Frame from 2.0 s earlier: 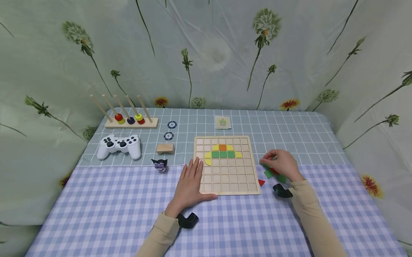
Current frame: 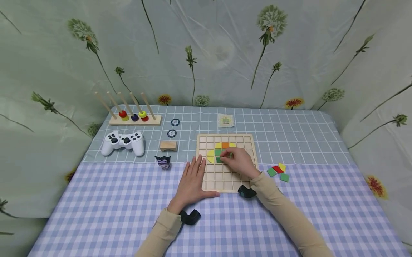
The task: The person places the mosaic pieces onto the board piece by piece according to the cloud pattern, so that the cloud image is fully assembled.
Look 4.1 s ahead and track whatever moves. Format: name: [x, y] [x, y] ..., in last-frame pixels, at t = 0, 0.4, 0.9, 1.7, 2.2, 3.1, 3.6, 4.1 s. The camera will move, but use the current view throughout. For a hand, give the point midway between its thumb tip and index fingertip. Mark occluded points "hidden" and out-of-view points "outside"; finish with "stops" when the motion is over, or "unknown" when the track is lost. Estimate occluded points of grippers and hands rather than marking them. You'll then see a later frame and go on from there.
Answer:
green square tile: [272, 172] [272, 172] [272, 172] [272, 172] [270, 172] [228, 159] stops
right hand: [219, 159] [217, 159] [240, 162] [269, 174] [268, 173] [227, 160] [225, 160] [246, 162]

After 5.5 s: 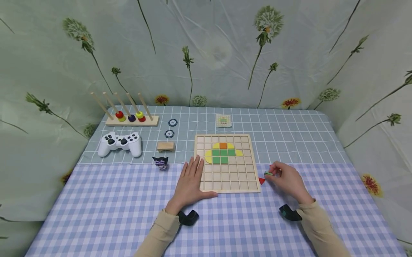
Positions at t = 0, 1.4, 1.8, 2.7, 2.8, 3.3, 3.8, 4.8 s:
green square tile: [268, 173] [232, 160] stops
yellow quarter-circle tile: [280, 167] [280, 167] [280, 167] [280, 167] [280, 167] [270, 159] [245, 156] [239, 159]
right hand: [267, 176] [236, 162] [263, 161] [281, 171] [281, 171] [271, 161] [246, 159] [239, 159]

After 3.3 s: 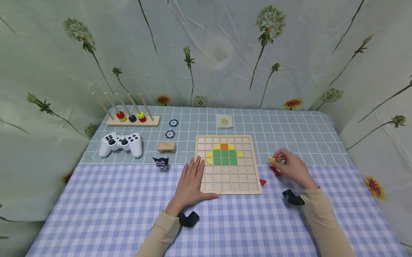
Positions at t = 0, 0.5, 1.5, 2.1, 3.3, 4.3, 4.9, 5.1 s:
yellow quarter-circle tile: [272, 160] [246, 158] [240, 160] stops
red triangle tile: [263, 182] [263, 182] [263, 182] [263, 182] [265, 179] [219, 169] stops
right hand: [272, 162] [247, 160] [240, 160] [257, 171] [264, 182] [216, 171] stops

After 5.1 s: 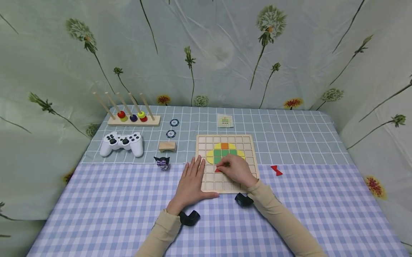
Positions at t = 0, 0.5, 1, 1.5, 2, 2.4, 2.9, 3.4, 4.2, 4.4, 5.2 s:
red triangle tile: [274, 168] [274, 168] [274, 168] [272, 166] [270, 164] [255, 162] [228, 168] stops
right hand: [216, 169] [248, 165] [276, 169] [273, 169] [268, 166] [253, 164] [226, 170] [225, 170] [255, 171] [267, 171] [275, 174]

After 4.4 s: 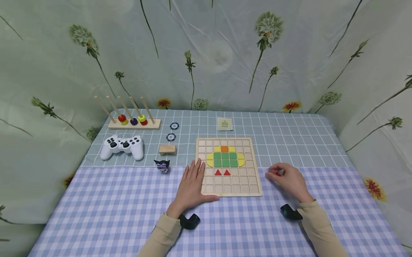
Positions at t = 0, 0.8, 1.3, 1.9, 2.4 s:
red triangle tile: [278, 173] [276, 174] [263, 171] [237, 170] [236, 172]
right hand: [266, 174] [274, 177] [261, 174] [235, 173] [233, 172]

